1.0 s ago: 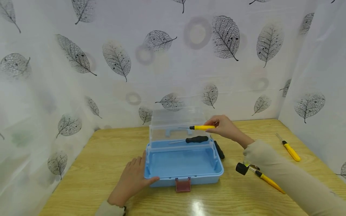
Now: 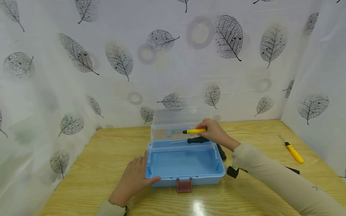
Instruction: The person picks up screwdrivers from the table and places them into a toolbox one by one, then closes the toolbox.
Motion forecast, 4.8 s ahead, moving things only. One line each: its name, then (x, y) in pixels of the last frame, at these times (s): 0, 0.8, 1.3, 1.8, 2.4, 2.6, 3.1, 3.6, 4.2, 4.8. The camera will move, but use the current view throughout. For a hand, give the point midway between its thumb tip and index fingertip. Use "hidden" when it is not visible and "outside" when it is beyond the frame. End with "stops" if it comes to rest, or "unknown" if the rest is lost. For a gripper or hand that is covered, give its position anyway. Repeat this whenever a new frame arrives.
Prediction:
right hand: (196, 132) (196, 134) (197, 133) (198, 134) (199, 133) (199, 132) (203, 131) (215, 129) (243, 121) (274, 120)

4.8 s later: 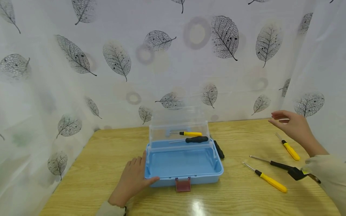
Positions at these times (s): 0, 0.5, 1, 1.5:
right hand: (270, 118) (284, 122) (292, 128) (291, 137)

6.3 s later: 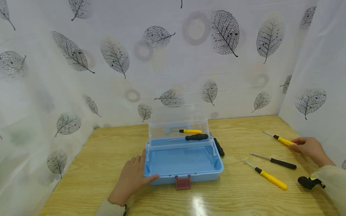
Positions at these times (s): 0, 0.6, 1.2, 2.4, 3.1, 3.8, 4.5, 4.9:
yellow-handled screwdriver: hidden (279, 133) (272, 126) (240, 121) (212, 122) (190, 126) (174, 132) (172, 134)

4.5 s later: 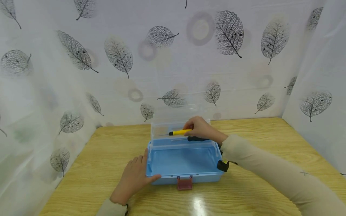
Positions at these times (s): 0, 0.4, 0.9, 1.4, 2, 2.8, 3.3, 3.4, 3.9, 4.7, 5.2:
right hand: (184, 134) (180, 135) (178, 134) (180, 134) (180, 136) (180, 135) (180, 135) (179, 136) (180, 136) (184, 132) (194, 127)

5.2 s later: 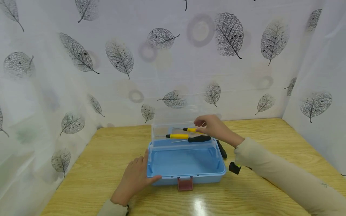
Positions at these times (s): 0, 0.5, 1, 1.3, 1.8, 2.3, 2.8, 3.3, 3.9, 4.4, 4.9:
right hand: (194, 128) (210, 124) (222, 124) (230, 125) (242, 128) (253, 134) (262, 139) (270, 145) (278, 152) (282, 158) (284, 161)

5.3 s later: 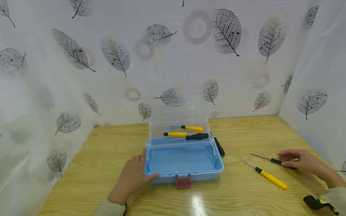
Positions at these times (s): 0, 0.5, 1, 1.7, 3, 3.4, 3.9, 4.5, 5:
right hand: (280, 161) (282, 163) (283, 165) (283, 166) (286, 165) stops

